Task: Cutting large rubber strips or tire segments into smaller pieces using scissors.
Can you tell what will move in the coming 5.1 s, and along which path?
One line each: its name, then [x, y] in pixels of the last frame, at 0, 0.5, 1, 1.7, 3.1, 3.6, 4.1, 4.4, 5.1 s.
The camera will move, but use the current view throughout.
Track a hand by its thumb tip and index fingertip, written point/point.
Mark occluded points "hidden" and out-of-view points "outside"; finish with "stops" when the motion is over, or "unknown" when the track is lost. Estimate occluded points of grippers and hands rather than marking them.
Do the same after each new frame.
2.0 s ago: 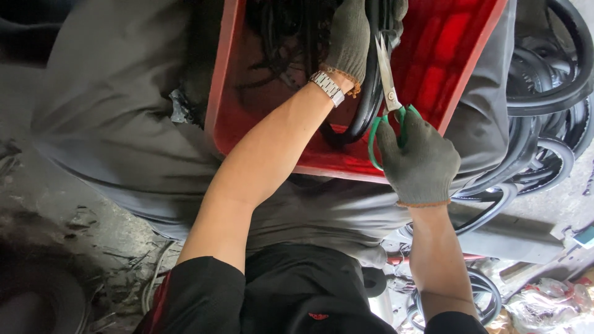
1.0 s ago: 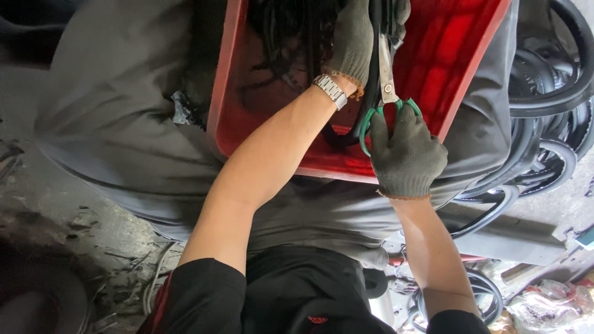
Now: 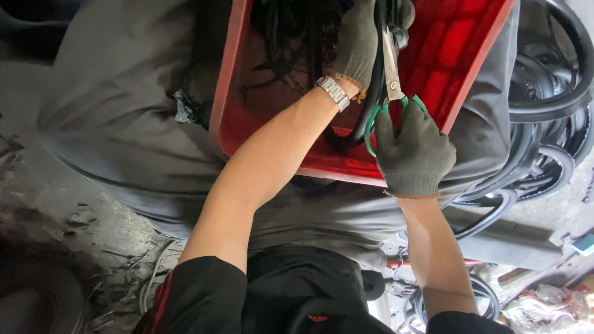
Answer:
green-handled scissors: [394, 88] [396, 78] [404, 83] [402, 68] [394, 92] [395, 89] [398, 87] [401, 82] [408, 70]
black rubber ring: [378, 60] [380, 59] [388, 61] [390, 57] [385, 51] [386, 54] [388, 55] [388, 54] [393, 54]
left hand: [369, 11]/[382, 21] outside/[386, 23] [378, 4]/[393, 16] [375, 9]/[391, 17] outside/[400, 0] outside/[406, 6] outside/[408, 10] outside/[410, 6] outside/[416, 13]
right hand: [380, 111]/[404, 109] [382, 103]/[409, 100] [388, 105]/[409, 106] [389, 92]/[413, 91] [375, 113]/[395, 118] [377, 107]/[397, 113] [380, 107]/[400, 112] [384, 103]/[401, 111] [390, 95]/[412, 108]

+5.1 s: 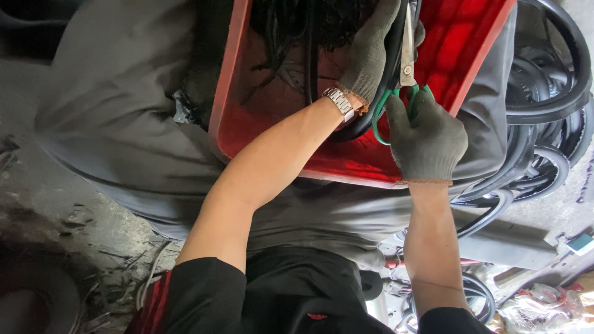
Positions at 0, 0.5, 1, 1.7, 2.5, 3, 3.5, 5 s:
green-handled scissors: [407, 74] [401, 96] [395, 100] [389, 92] [391, 89] [394, 86] [395, 86] [396, 73]
black rubber ring: [393, 58] [385, 60] [386, 53] stops
left hand: outside/[416, 18] [375, 0]/[387, 10] [383, 14]/[384, 12] outside/[391, 10] outside/[407, 5] outside/[408, 13] outside/[400, 10] [384, 1]/[408, 13]
right hand: [389, 98]/[411, 111] [388, 118]/[404, 121] [374, 120]/[394, 126] [372, 111]/[392, 114] [374, 108]/[393, 107] [374, 107]/[393, 110] [378, 105]/[394, 105] [379, 96]/[400, 105]

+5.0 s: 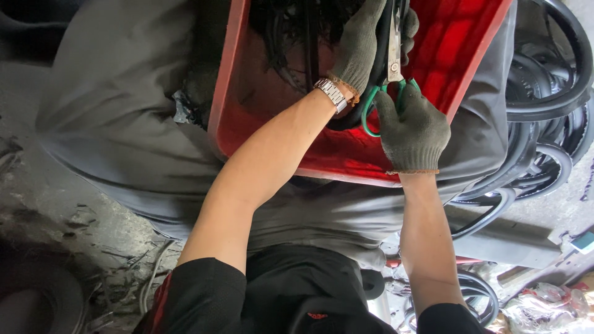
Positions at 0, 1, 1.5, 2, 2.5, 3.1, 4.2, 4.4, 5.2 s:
green-handled scissors: [394, 71] [402, 61] [434, 65] [396, 122] [403, 117] [416, 104] [398, 108] [387, 108] [381, 104]
left hand: outside/[406, 10] [383, 5]/[403, 13] [382, 26]/[381, 8] [372, 4]/[375, 10] [346, 16]/[349, 17] [350, 23]/[348, 20] [357, 13]/[360, 18] [325, 32]/[343, 20] [309, 57]/[331, 45]
right hand: [377, 94]/[399, 103] [385, 85]/[402, 93] [425, 80]/[423, 76] [388, 142]/[394, 139] [393, 138]/[395, 127] [404, 126]/[396, 120] [397, 128]/[386, 129] [372, 128]/[390, 123] [366, 122]/[384, 120]

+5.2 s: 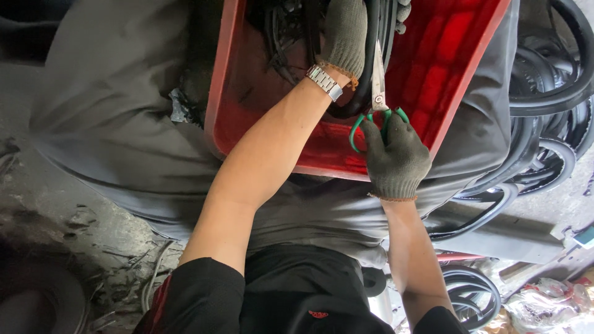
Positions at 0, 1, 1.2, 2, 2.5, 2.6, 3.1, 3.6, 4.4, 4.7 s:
green-handled scissors: [379, 102] [380, 92] [381, 90] [386, 87] [390, 82] [391, 80] [394, 74] [396, 67] [395, 104] [386, 100]
black rubber ring: [372, 46] [371, 49] [372, 49] [375, 51] [377, 51] [378, 50] [380, 49] [379, 50] [385, 49] [379, 50]
left hand: [308, 54]/[330, 40] [324, 22]/[347, 9] [330, 22]/[349, 11] [371, 2]/[392, 11] outside/[400, 17] [370, 1]/[393, 18] outside/[406, 28] [380, 8]/[400, 40] outside/[379, 9] outside/[386, 11]
right hand: [364, 121]/[382, 119] [366, 113]/[387, 107] [366, 111]/[387, 111] [372, 110]/[391, 111] [374, 106]/[394, 111] [375, 105]/[395, 106] [378, 99]/[396, 101] [383, 94]/[401, 91] [375, 125]/[392, 122] [369, 120]/[385, 117]

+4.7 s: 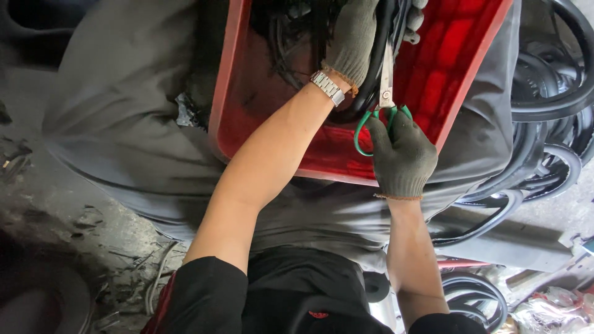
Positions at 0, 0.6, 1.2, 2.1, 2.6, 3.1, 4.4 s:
green-handled scissors: [386, 97] [386, 93] [390, 88] [395, 74] [400, 67] [394, 68] [388, 85]
left hand: outside/[386, 10] outside outside/[405, 14] [377, 6]/[410, 21] outside/[408, 10] outside/[390, 7] [367, 19]/[382, 17]
right hand: [369, 118]/[385, 114] [369, 114]/[388, 110] [372, 110]/[389, 111] [377, 100]/[393, 102] [382, 93]/[398, 99] [379, 92]/[393, 97] [371, 107]/[387, 108]

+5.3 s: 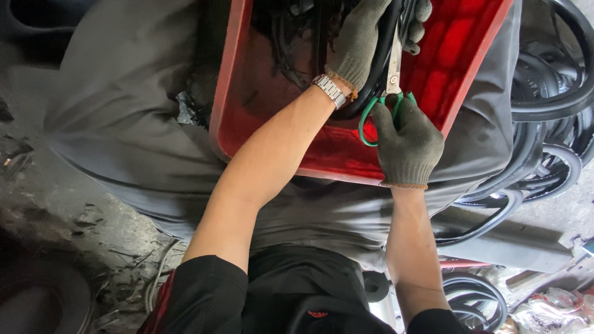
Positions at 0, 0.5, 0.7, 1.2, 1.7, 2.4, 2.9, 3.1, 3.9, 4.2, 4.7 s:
green-handled scissors: [393, 83] [391, 89] [393, 83] [393, 86] [394, 82] [396, 81] [398, 75] [400, 71] [405, 59] [410, 53] [413, 42]
left hand: outside/[408, 3] [380, 12]/[397, 7] [382, 3]/[406, 4] [387, 1]/[411, 3] outside/[413, 4] outside/[412, 7] [385, 6]/[409, 12] [391, 3]/[412, 12] [385, 8]/[409, 8] [389, 10]/[408, 13] [383, 16]/[400, 8]
right hand: [374, 104]/[390, 102] [373, 107]/[390, 103] [375, 104]/[391, 100] [374, 105]/[390, 100] [374, 102]/[390, 98] [377, 102]/[393, 99] [381, 96]/[394, 97] [382, 94]/[397, 99] [387, 81]/[401, 90] [393, 77]/[406, 85] [397, 70]/[413, 81]

